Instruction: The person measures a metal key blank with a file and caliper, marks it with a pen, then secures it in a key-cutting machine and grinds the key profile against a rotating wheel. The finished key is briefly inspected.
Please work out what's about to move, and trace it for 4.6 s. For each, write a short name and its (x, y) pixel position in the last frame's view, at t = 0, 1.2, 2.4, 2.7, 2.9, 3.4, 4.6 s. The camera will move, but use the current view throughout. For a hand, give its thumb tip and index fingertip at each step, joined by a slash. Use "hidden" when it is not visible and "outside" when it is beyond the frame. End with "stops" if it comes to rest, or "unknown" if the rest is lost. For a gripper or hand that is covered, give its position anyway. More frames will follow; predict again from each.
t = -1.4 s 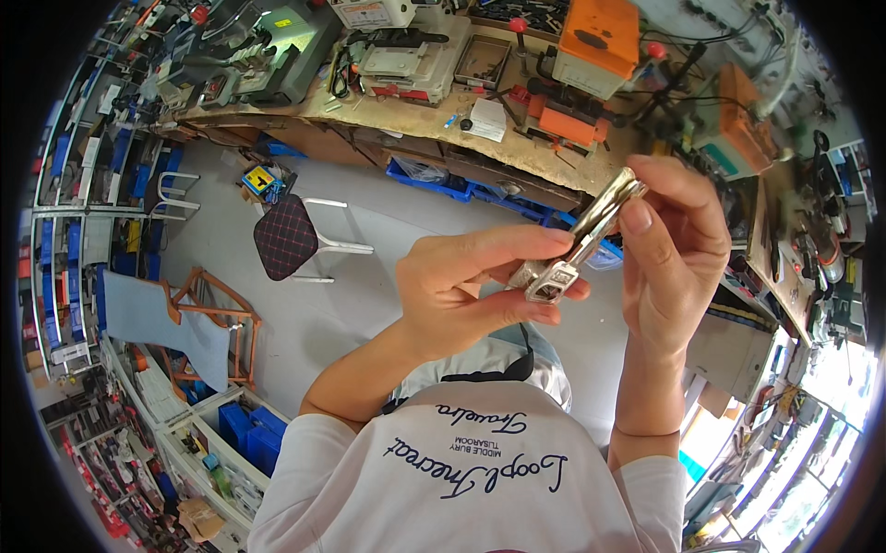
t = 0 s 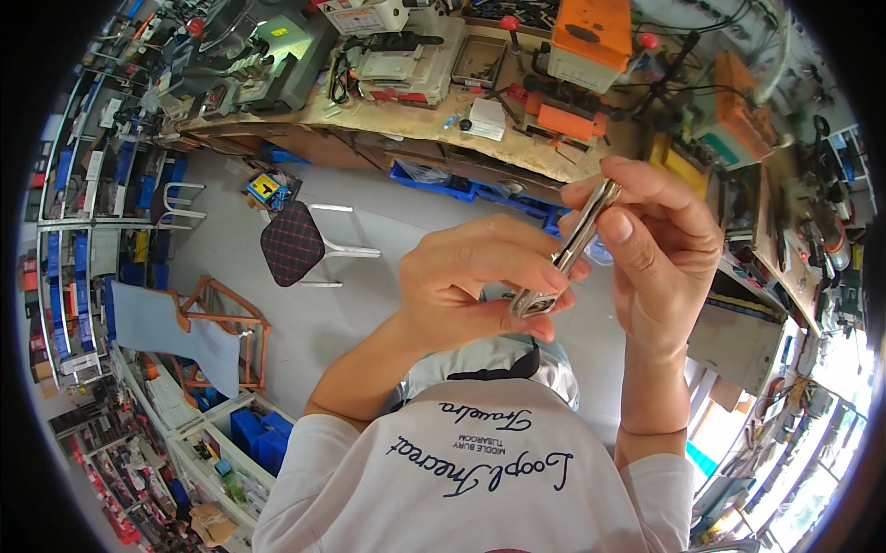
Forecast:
silver key blank: (565, 249) (574, 246) (569, 230) (584, 240) (585, 244) (584, 246) (455, 205)
cut silver key with ring: (572, 252) (581, 248) (586, 243) (589, 244) (591, 248) (591, 251) (459, 205)
left hand: (549, 348)/(553, 279) (558, 341)/(567, 271) (558, 332)/(561, 265) (561, 337)/(569, 276) (561, 339)/(572, 275) (566, 333)/(575, 283) (466, 271)/(457, 235)
right hand: (613, 221)/(610, 160) (613, 237)/(633, 181) (617, 221)/(636, 176) (622, 228)/(628, 173) (623, 237)/(631, 174) (627, 238)/(634, 180) (462, 183)/(460, 145)

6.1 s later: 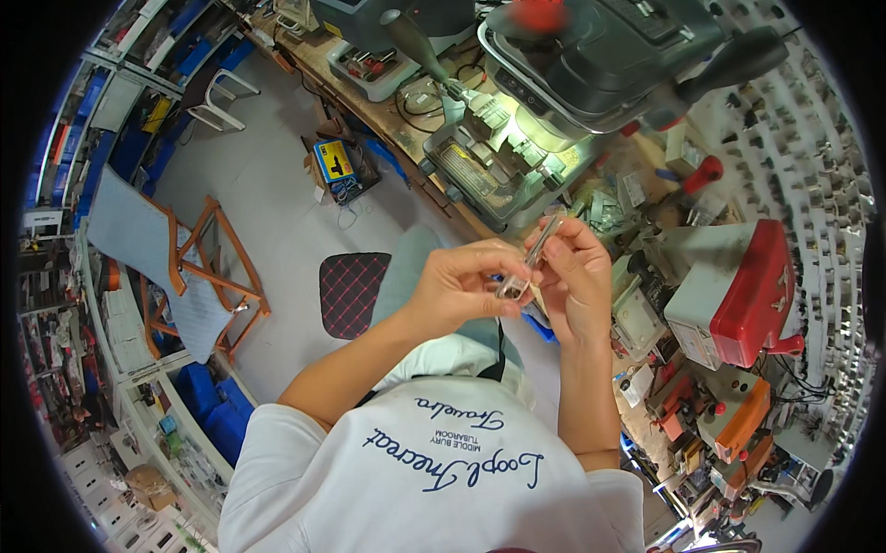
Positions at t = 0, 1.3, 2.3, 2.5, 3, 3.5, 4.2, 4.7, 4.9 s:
silver key blank: (529, 260) (502, 252) (473, 206) (463, 195) (464, 174) (548, 426) (657, 514) (690, 522) (695, 519)
cut silver key with ring: (534, 264) (486, 217) (450, 167) (439, 159) (445, 135) (553, 446) (658, 535) (673, 547) (680, 540)
left hand: (516, 316)/(527, 275) (452, 237)/(458, 249) (452, 181)/(406, 230) (455, 165)/(400, 219) (454, 153)/(394, 197) (523, 417)/(517, 418) (656, 515)/(646, 518) (690, 522)/(682, 525) (691, 522)/(684, 524)
right hand: (554, 243)/(546, 223) (511, 254)/(573, 266) (519, 211)/(591, 205) (513, 197)/(580, 190) (526, 175)/(573, 176) (559, 452)/(575, 449) outside (681, 536)/(680, 531) (693, 522)/(690, 521)

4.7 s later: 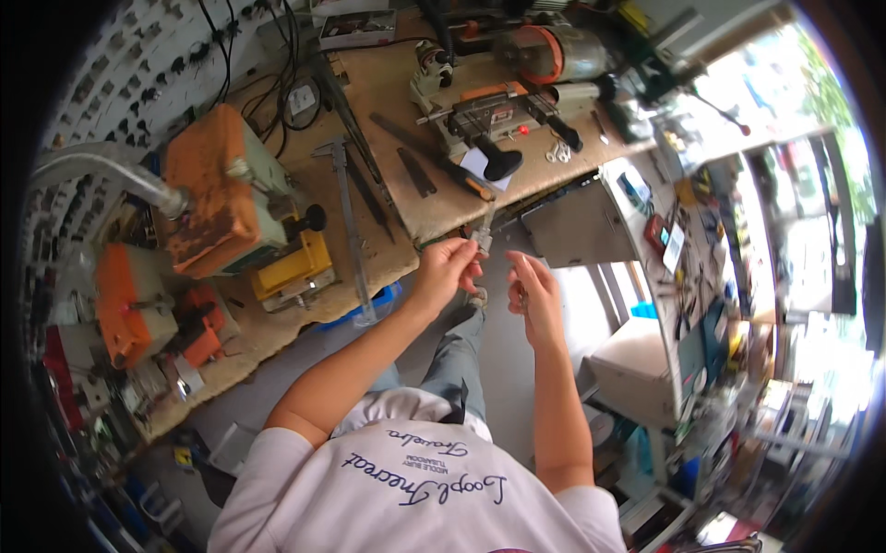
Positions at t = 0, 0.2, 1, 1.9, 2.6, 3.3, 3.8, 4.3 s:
silver key blank: (483, 235) (520, 196) hidden (408, 240) (423, 236) stops
cut silver key with ring: (526, 301) (528, 268) (528, 165) stops
flat file with black and orange handle: (435, 158) (435, 158) (435, 158) (433, 242) (450, 244) (442, 257) (438, 263) (441, 267)
left hand: (472, 241)/(483, 258) (518, 210)/(525, 225) (552, 242)/(542, 233) (415, 255)/(408, 251) (424, 257)/(420, 259) (418, 258)/(414, 255) (414, 256)/(411, 251) (417, 250)/(412, 248)
right hand: (521, 263)/(510, 259) (529, 201)/(524, 207) (555, 209)/(519, 216) (475, 299)/(482, 269) (477, 298)/(482, 264) (475, 316)/(472, 282) (467, 323)/(467, 291) (466, 328)/(469, 297)

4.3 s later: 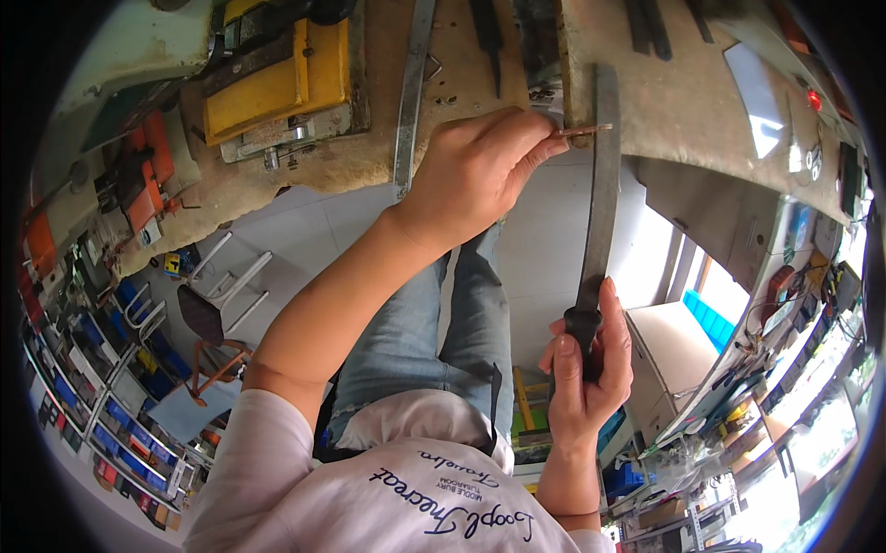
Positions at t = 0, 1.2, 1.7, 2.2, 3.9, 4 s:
silver key blank: (579, 131) (579, 121) (588, 124) (589, 131) (581, 111) (572, 112)
flat file with black and orange handle: (599, 224) (597, 225) (597, 223) (594, 223) (607, 197) (610, 197)
left hand: (555, 142)/(547, 133) (561, 137)/(550, 128) (565, 139)/(550, 134) (569, 150)/(550, 138) (573, 141)/(550, 137) (571, 138)/(548, 136)
right hand: (566, 336)/(602, 287) (569, 342)/(602, 292) (571, 350)/(596, 295) (549, 361)/(581, 305) (586, 296)/(620, 226) (586, 295)/(620, 225)

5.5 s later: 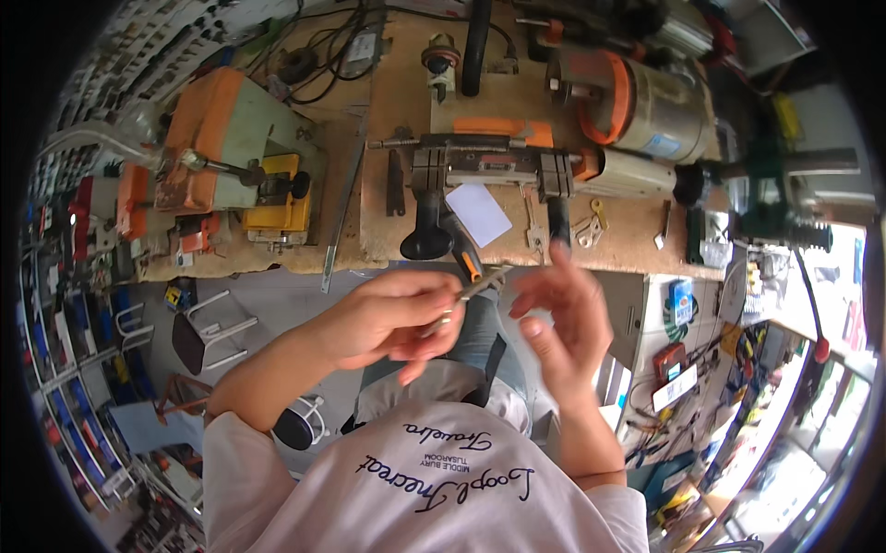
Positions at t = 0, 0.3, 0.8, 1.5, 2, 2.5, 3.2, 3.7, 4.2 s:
silver key blank: (473, 290) (571, 225) (565, 161) (562, 161) (572, 168) (575, 173) stops
black clamp knob: (559, 228) (559, 228) (545, 268) (552, 272) (552, 268) (542, 270) (546, 267) (543, 268) (552, 265)
left hand: (443, 283)/(433, 324) (558, 204)/(553, 240) (536, 169)/(549, 157) (527, 162)/(551, 154) (530, 160)/(556, 156) (531, 166)/(556, 162) (528, 167)/(555, 163) (527, 166)/(554, 162) (537, 167)/(563, 165)
right hand: (511, 306)/(520, 262) (602, 230)/(598, 220) (586, 261)/(557, 258) (535, 269)/(584, 248) (593, 267)/(551, 250) (535, 276)/(566, 247) (556, 271)/(559, 249) (540, 275)/(575, 243) (551, 263)/(571, 245)

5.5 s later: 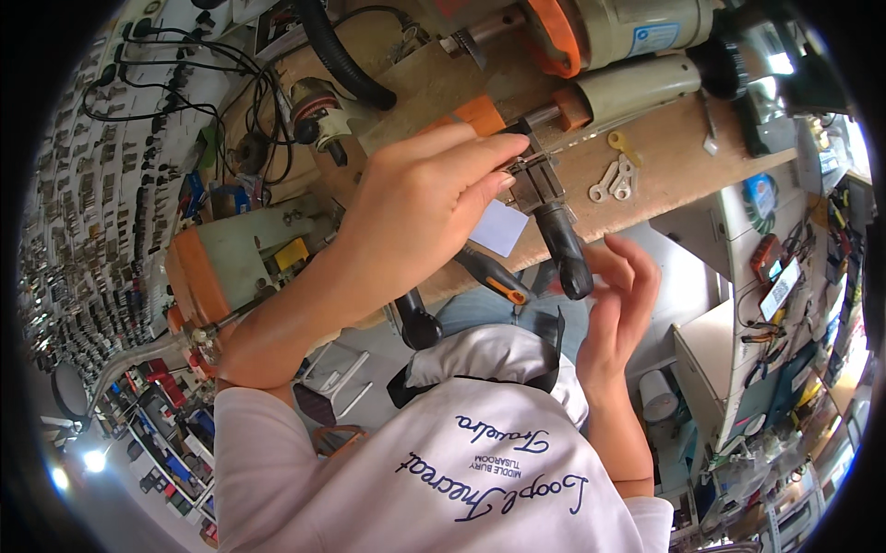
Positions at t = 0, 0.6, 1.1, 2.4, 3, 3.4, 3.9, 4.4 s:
silver key blank: (533, 156) (519, 154) (519, 154) (625, 350) (504, 337) (474, 342) (628, 344) (788, 456)
cut silver key with ring: hidden hidden hidden hidden (552, 202) (555, 192) (636, 347) (785, 454)
black clamp knob: (572, 270) (576, 250) (576, 256) stops
left hand: (499, 179)/(518, 144) (433, 261)/(432, 214) (427, 303)/(421, 265) (597, 362)/(599, 353) (502, 356)/(503, 345) (470, 358)/(472, 344) (602, 355)/(614, 341) (755, 457)/(775, 446)
right hand: (583, 296)/(600, 246) (562, 247)/(592, 239) (555, 260)/(574, 227) (700, 315)/(705, 301) (578, 231)/(591, 216) (570, 212)/(569, 172) (625, 370)/(632, 362) (762, 450)/(773, 448)

